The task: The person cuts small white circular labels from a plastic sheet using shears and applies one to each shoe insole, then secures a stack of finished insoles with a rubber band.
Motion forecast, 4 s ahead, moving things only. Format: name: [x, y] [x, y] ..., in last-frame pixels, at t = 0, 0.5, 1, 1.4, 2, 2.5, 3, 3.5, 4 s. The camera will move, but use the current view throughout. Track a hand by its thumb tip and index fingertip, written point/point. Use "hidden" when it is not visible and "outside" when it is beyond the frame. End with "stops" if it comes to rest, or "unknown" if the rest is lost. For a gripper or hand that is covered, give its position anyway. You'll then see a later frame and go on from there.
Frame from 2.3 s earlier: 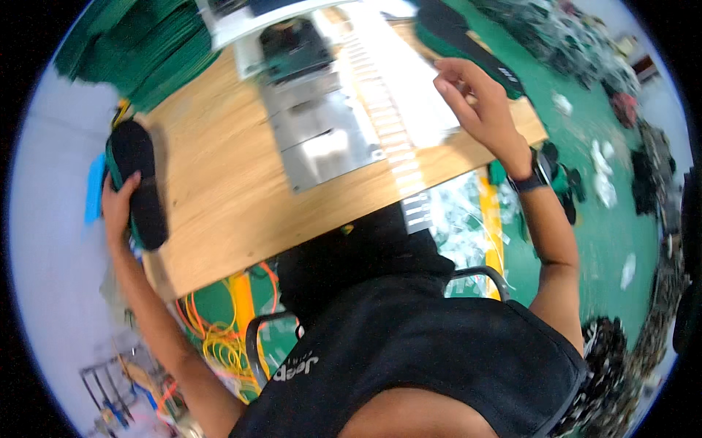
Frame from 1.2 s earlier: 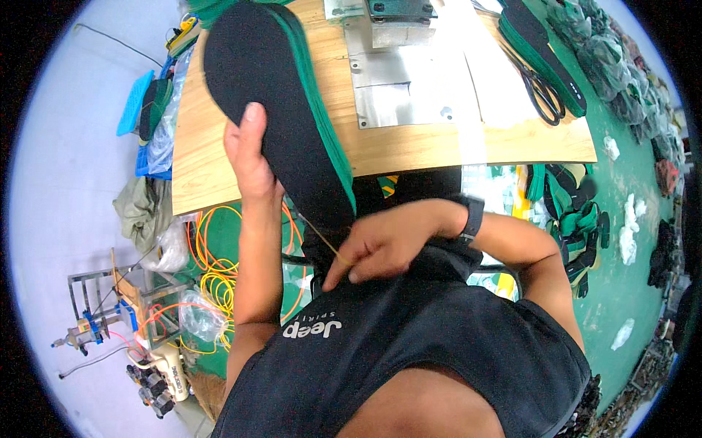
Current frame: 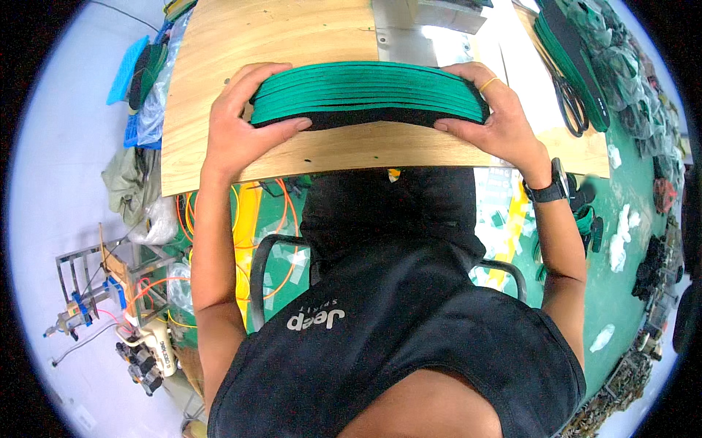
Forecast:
stack of black and green insoles: [369, 94] [362, 96] [376, 113] [369, 109] [364, 106] [371, 105] [369, 92] [367, 74] [361, 52]
yellow rubber band: [488, 83] [486, 79] [495, 94] [501, 106] [499, 106] [499, 106] [494, 88] [492, 69] [482, 47]
left hand: [301, 122]/[287, 67] [285, 104]/[269, 57] [232, 83]/[263, 65] [288, 157]/[263, 72] [292, 148]/[277, 65] [281, 155]/[276, 74] [285, 141]/[264, 50] [294, 120]/[267, 31] [290, 94]/[271, 14]
right hand: [444, 125]/[447, 68] [442, 111]/[447, 66] [510, 80]/[481, 56] [453, 149]/[470, 81] [452, 146]/[466, 85] [450, 145]/[465, 85] [452, 124]/[465, 72] [448, 102]/[463, 54] [445, 75]/[458, 39]

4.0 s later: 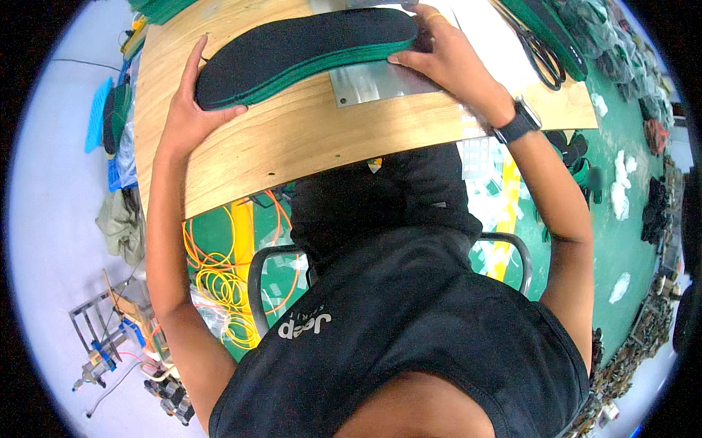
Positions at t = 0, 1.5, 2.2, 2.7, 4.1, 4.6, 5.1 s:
yellow rubber band: [432, 16] [506, 161] [506, 162] [506, 163] [582, 60] [536, 144] [490, 138]
clear strip of white labels: hidden [441, 114] [392, 110] [404, 114] [406, 173] [362, 216] [350, 199]
black shears: [537, 50] [537, 50] [538, 51] [483, 168] [543, 56] stops
translucent backing strip: hidden hidden [425, 59] [431, 52] [432, 92] [446, 218] [489, 207]
left hand: [246, 109]/[210, 35] [416, 50]/[433, 94] [401, 77]/[405, 83] [408, 79]/[415, 88] [417, 135]/[422, 147] [393, 192]/[381, 196] [373, 170]/[366, 174]
right hand: [399, 55]/[406, 14] [469, 182]/[471, 166] [548, 62]/[556, 38] [499, 217]/[475, 150] [550, 66]/[557, 38] [505, 192]/[499, 152] [507, 196]/[507, 168]

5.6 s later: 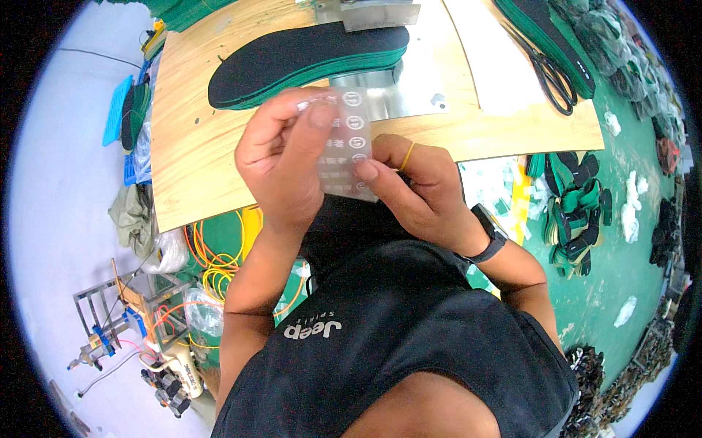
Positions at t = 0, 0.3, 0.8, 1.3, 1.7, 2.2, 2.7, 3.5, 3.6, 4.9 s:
yellow rubber band: [407, 155] [407, 123] hidden hidden hidden hidden hidden hidden hidden hidden
clear strip of white labels: [346, 142] [359, 125] [389, 103] [391, 101] [390, 111] [387, 111] [437, 117] [396, 108] [395, 112] [399, 104]
left hand: [326, 113]/[334, 99] [339, 84]/[345, 70] [332, 66]/[320, 25] [330, 67]/[319, 25] [330, 70]/[324, 24] [324, 63]/[322, 36] [285, 39]/[285, 34] [285, 44]/[285, 35] [286, 44]/[286, 34] [283, 32]/[289, 31]
right hand: [360, 172]/[359, 163] [367, 128]/[366, 143] [393, 59]/[388, 76] [394, 56]/[389, 70] [394, 51]/[389, 69] [395, 52]/[389, 68] [457, 56]/[448, 64] [398, 56]/[397, 75] [398, 55]/[397, 76] [404, 55]/[402, 71]

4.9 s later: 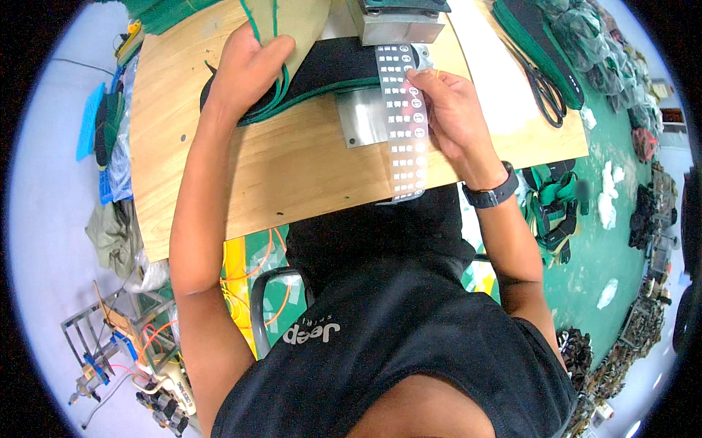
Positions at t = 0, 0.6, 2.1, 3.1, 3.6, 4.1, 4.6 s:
stack of black and green insoles: [307, 72] [309, 72] [301, 72] [321, 63] [327, 62] [301, 72] [301, 73]
clear strip of white labels: [405, 123] [400, 122] [400, 123] [393, 131] [424, 136] [404, 144] [398, 137]
left hand: [284, 40]/[288, 38] [287, 46]/[289, 43] [292, 22]/[291, 29] [341, 77]/[320, 19] [324, 65]/[312, 31] [281, 37]/[277, 44] [285, 37]/[279, 47]
right hand: [412, 71]/[409, 88] [407, 76]/[404, 98] [408, 76]/[408, 99] [420, 69]/[405, 97] [451, 81]/[438, 89] [451, 63]/[437, 70] [414, 69]/[410, 90]

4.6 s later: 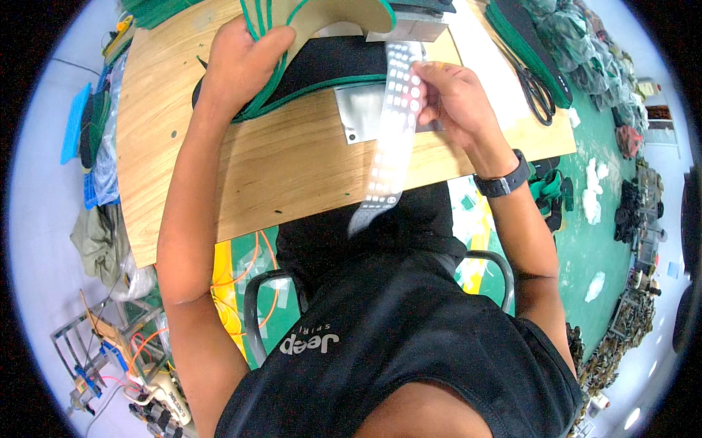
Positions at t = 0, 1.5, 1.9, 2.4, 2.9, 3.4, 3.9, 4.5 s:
stack of black and green insoles: [298, 68] [320, 59] [315, 71] [296, 68] [301, 71] [317, 56] [287, 69] [291, 70]
clear strip of white labels: [395, 134] [389, 132] [417, 130] [398, 123] [394, 133] [391, 132] [394, 128] [392, 126]
left hand: [285, 30]/[277, 41] [325, 83]/[312, 48] [304, 53]/[288, 50] [269, 35]/[266, 28] [278, 48]/[271, 35] [323, 79]/[312, 44] [267, 30]/[260, 34] [261, 37]/[256, 30]
right hand: [412, 67]/[408, 88] [397, 76]/[396, 101] [438, 75]/[427, 86] [403, 74]/[401, 95] [400, 76]/[394, 98] [403, 79]/[400, 99] [402, 73]/[399, 93] [393, 74]/[396, 98]

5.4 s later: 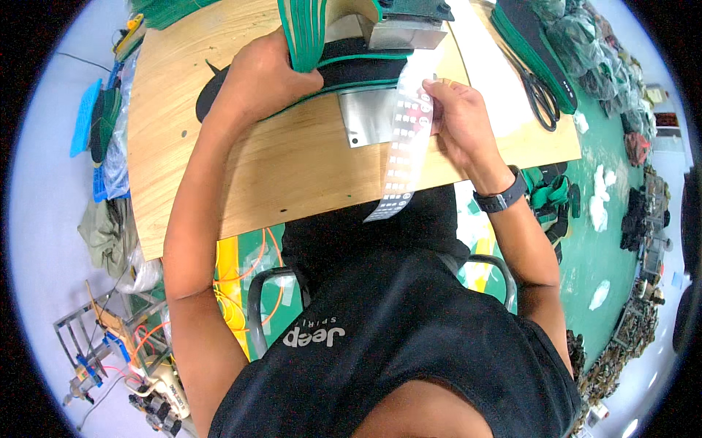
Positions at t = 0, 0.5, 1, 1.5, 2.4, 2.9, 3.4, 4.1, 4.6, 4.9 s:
stack of black and green insoles: [313, 60] [286, 69] [288, 68] [308, 66] [274, 74] [278, 74] [302, 70] [299, 63] [272, 78] [270, 78]
clear strip of white labels: [408, 134] [393, 127] [391, 126] [390, 137] [392, 129] [392, 128] [391, 141] [403, 142] [392, 136] [389, 136]
left hand: [310, 67]/[295, 56] [270, 45]/[266, 40] [272, 45]/[264, 44] [298, 63]/[285, 38] [256, 50]/[247, 45] [263, 55]/[252, 47] [291, 69]/[276, 47] [290, 71]/[281, 40] [261, 58]/[245, 56] [251, 60]/[240, 53]
right hand: [429, 77]/[419, 93] [397, 79]/[401, 100] [396, 76]/[399, 99] [392, 77]/[399, 102] [398, 75]/[398, 98] [394, 75]/[397, 99] [393, 77]/[394, 102] [426, 76]/[421, 99] [390, 77]/[399, 103] [386, 79]/[398, 108]

